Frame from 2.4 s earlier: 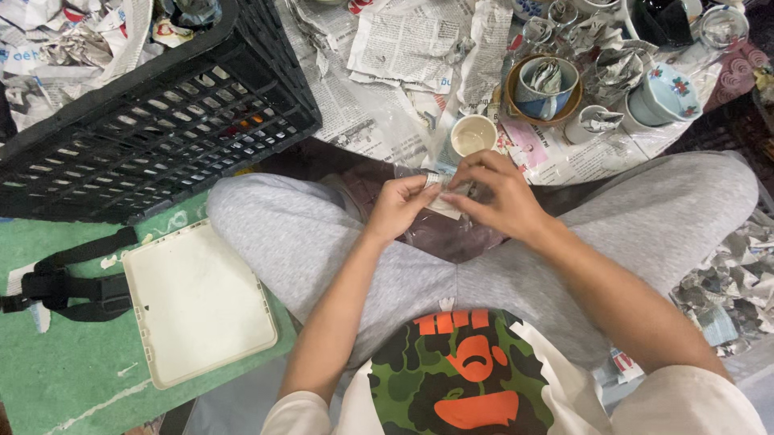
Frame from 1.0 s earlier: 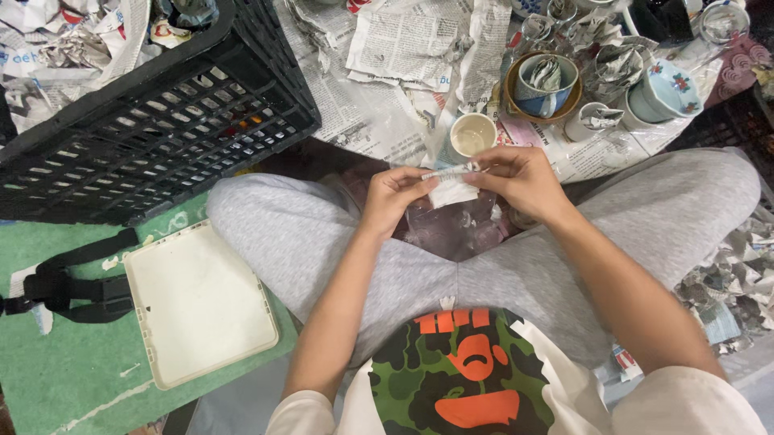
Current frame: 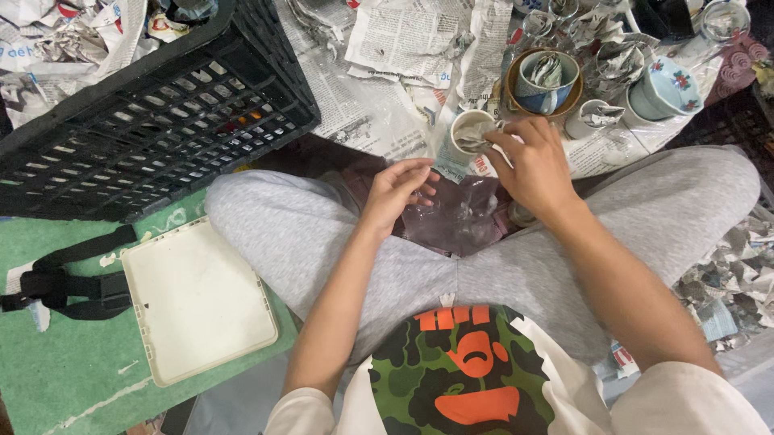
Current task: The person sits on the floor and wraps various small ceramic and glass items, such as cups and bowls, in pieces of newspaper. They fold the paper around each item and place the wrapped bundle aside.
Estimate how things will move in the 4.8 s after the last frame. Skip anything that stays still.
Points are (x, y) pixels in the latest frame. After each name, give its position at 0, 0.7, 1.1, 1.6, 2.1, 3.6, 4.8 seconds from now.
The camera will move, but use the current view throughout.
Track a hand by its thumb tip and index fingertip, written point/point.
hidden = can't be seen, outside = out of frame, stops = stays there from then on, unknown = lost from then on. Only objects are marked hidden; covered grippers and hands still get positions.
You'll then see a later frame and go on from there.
left hand: (425, 170)/(433, 163) (437, 185)/(442, 172) (439, 187)/(444, 173) (441, 189)/(445, 173) (444, 191)/(447, 175) (445, 194)/(448, 178) (438, 170)/(441, 164)
right hand: (488, 154)/(489, 137) (476, 153)/(477, 144) (463, 167)/(470, 146) (473, 162)/(478, 143) (469, 159)/(475, 149) (467, 152)/(476, 142) unknown

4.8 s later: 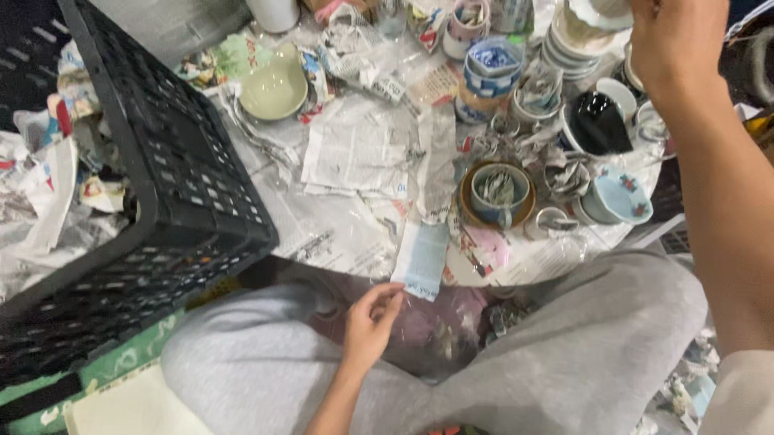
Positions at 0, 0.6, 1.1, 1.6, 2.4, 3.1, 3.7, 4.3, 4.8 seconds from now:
small cream ceramic cup: hidden (602, 5) (596, 12) (592, 21) stops
newspaper-wrapped bowl: (353, 51) (353, 51) (353, 51) (353, 51) (353, 51) (354, 54) (336, 100) (342, 184) (348, 230)
left hand: (399, 298)/(402, 288) (398, 294)/(401, 282) (401, 294)/(404, 282) (395, 290)/(396, 276) (351, 214)/(337, 181) (330, 187)/(329, 164) (300, 158)/(316, 150) (300, 172)/(331, 165) (300, 214)/(337, 202)

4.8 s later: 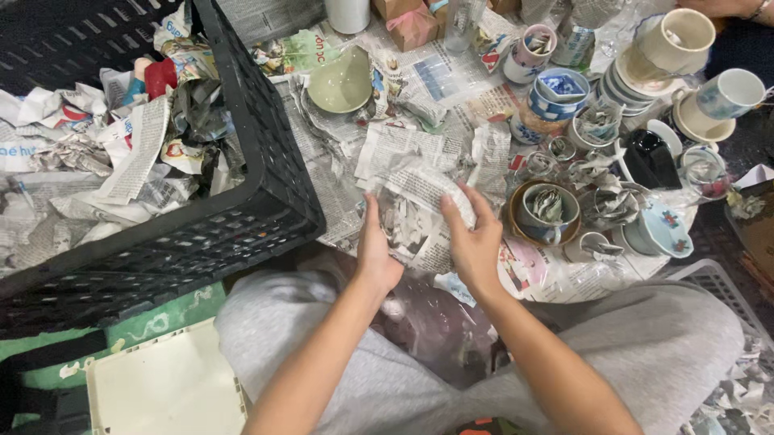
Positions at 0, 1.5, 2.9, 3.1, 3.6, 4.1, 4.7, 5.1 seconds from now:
newspaper-wrapped bowl: (420, 215) (462, 290) (446, 288) (442, 288) (433, 281) (439, 282) (435, 291) (439, 297)
left hand: (370, 198)/(402, 192) (421, 261)/(450, 259) (434, 282)/(432, 248) (430, 280)/(426, 245) (413, 267)/(406, 239) (427, 276)/(415, 241) (430, 281)/(415, 241) (432, 285)/(429, 246)
right hand: (446, 203)/(456, 183) (467, 325)/(461, 301) (470, 328)/(472, 310) (480, 341)/(485, 332) (476, 384)/(479, 371) (448, 368)/(438, 325) (447, 372)/(438, 362) (462, 331)/(457, 301)

